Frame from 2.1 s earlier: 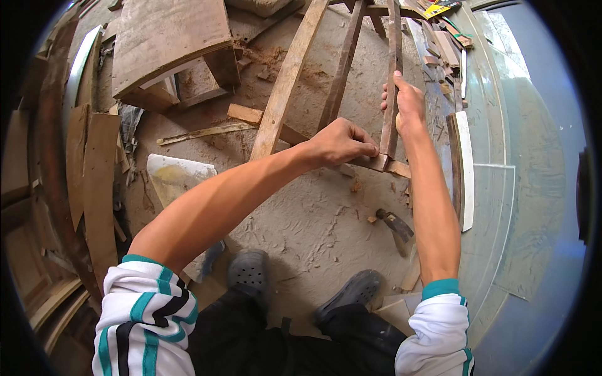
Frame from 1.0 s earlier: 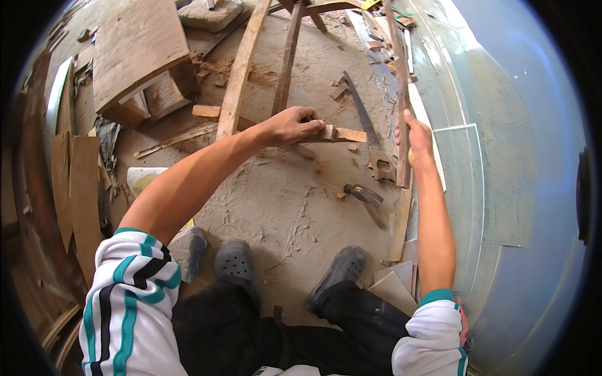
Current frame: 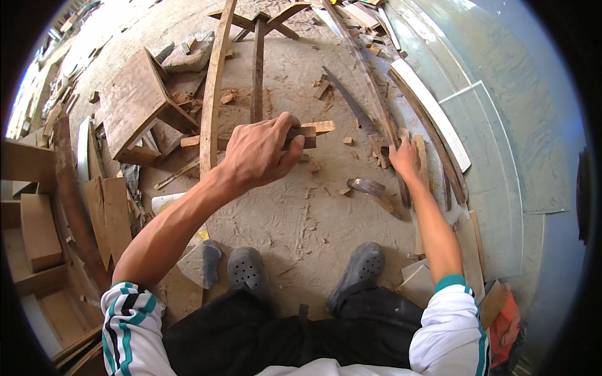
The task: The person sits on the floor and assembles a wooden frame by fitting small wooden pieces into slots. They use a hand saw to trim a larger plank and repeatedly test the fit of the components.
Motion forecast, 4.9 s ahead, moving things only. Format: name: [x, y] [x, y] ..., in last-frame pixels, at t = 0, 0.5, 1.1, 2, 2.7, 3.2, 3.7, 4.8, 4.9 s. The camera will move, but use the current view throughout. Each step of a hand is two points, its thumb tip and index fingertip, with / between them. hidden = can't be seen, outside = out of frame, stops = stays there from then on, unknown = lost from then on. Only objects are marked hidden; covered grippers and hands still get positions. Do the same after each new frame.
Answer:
short dark wooden block: [290, 138] [296, 125] [286, 134] [291, 148] [295, 153] [272, 161] [244, 167] [148, 118] [148, 109]
hand saw with wooden handle: [362, 115] [362, 115] [362, 115] [362, 115] [362, 115] [362, 115] [362, 115] [222, 53] [196, 66]
left hand: [295, 138]/[287, 127] [308, 132]/[293, 117] [297, 142]/[280, 128] [296, 143]/[294, 148] [302, 152]/[302, 149] [277, 139]/[288, 146] [245, 150]/[256, 165] [151, 120]/[147, 114] [149, 111]/[147, 107]
right hand: [391, 142]/[400, 137] [322, 135]/[323, 107] [307, 140]/[308, 116] [311, 154]/[306, 129] [316, 149]/[314, 137] [383, 159]/[385, 151] [384, 167]/[386, 151] [255, 88]/[251, 102] [217, 101]/[215, 113]

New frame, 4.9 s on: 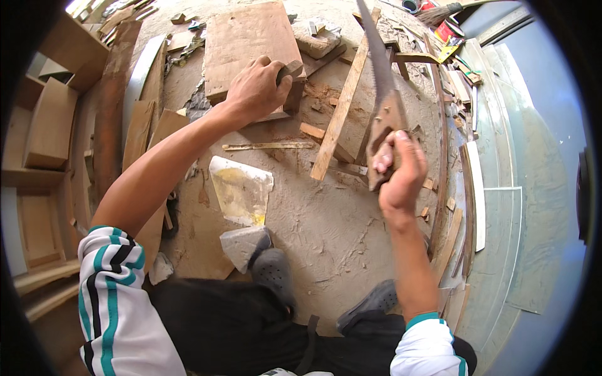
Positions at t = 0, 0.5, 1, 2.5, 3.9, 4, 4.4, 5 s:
hand saw with wooden handle: [385, 83] [317, 67] [318, 65] [317, 68] [310, 67] [311, 63] [315, 76] [310, 79]
left hand: [288, 77]/[280, 70] [292, 75]/[286, 63] [289, 64]/[285, 58] [293, 61]/[288, 63] [295, 63]/[285, 63] [296, 63]/[286, 64] [291, 60]/[280, 63] [292, 63]/[279, 61]
right hand: [400, 133]/[389, 140] [321, 123]/[315, 135] [324, 120]/[318, 134] [314, 120]/[314, 143] [311, 123]/[311, 142] [309, 118]/[311, 138] [318, 128]/[316, 149] [315, 131]/[314, 148]

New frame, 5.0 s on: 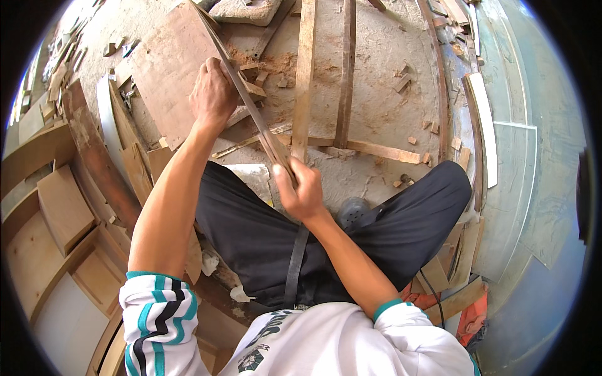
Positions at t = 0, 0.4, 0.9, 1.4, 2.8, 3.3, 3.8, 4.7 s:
hand saw with wooden handle: [251, 106] [250, 108] [245, 88] [251, 99] [245, 90] [255, 109] [243, 81] [247, 81]
right hand: [275, 161]/[282, 172] [277, 169]/[282, 179] [265, 135]/[275, 148] [278, 154]/[282, 167] [269, 141]/[271, 150] [283, 170]/[282, 176] [264, 130]/[268, 145] [273, 122]/[276, 144]

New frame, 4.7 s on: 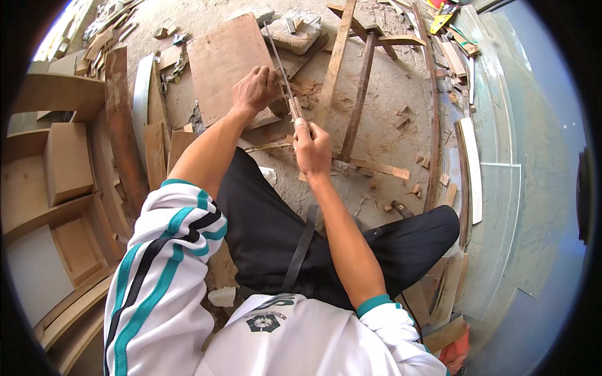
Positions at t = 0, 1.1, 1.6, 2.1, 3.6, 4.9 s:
hand saw with wooden handle: [288, 86] [289, 100] [289, 97] [288, 100] [290, 104] [286, 79]
left hand: [277, 76]/[268, 77] [274, 71]/[268, 72] [277, 63]/[270, 66] [266, 65]/[261, 75] stops
right hand: [300, 121]/[297, 142] [305, 141]/[306, 165] [299, 133]/[299, 149] [295, 148]/[300, 168] [304, 149]/[304, 165] [293, 123]/[292, 128]

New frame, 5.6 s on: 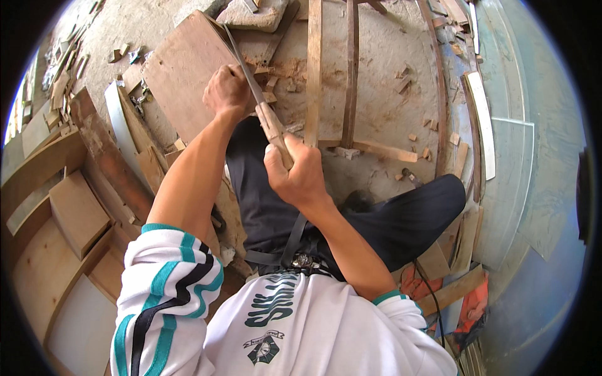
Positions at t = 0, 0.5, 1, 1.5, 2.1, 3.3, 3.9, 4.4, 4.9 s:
hand saw with wooden handle: [258, 94] [269, 116] [253, 83] [273, 121] [275, 125] [254, 83] [252, 86] [250, 91] [267, 120]
left hand: [233, 67]/[232, 76] [231, 68]/[229, 77] [232, 64]/[230, 73] [229, 69]/[226, 78] [229, 67]/[225, 77] [227, 61]/[225, 72] [231, 73]/[234, 92] [231, 81]/[234, 92] [230, 82]/[233, 95]
right hand: [277, 150]/[283, 157] [288, 172]/[288, 177] [272, 135]/[273, 137] [296, 180]/[294, 175] [293, 177]/[291, 177] [267, 116]/[268, 139] [272, 129]/[276, 158] [269, 130]/[274, 154] [277, 143]/[279, 160]

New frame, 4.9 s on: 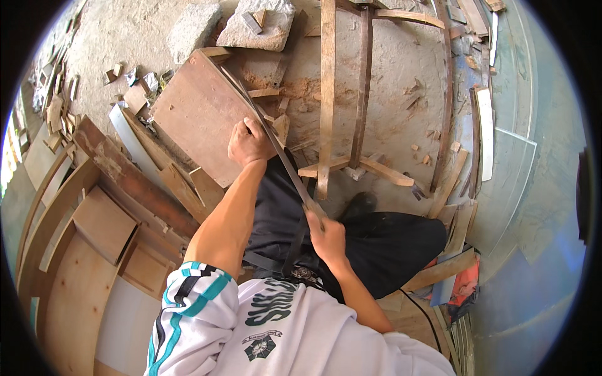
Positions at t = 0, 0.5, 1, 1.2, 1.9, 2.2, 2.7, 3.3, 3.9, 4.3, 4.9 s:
hand saw with wooden handle: [289, 167] [274, 140] [289, 167] [268, 130] [271, 131] [278, 153] [280, 158] [268, 128] [284, 172] [279, 138] [291, 176]
right hand: [300, 195]/[300, 200] [293, 181]/[298, 193] [301, 201]/[304, 211] [289, 178]/[294, 190] [283, 174]/[288, 187] [284, 218]/[292, 212] [297, 209]/[299, 218] [285, 186]/[287, 192] [296, 212]/[293, 208] [280, 194]/[284, 202] [306, 223]/[303, 227]

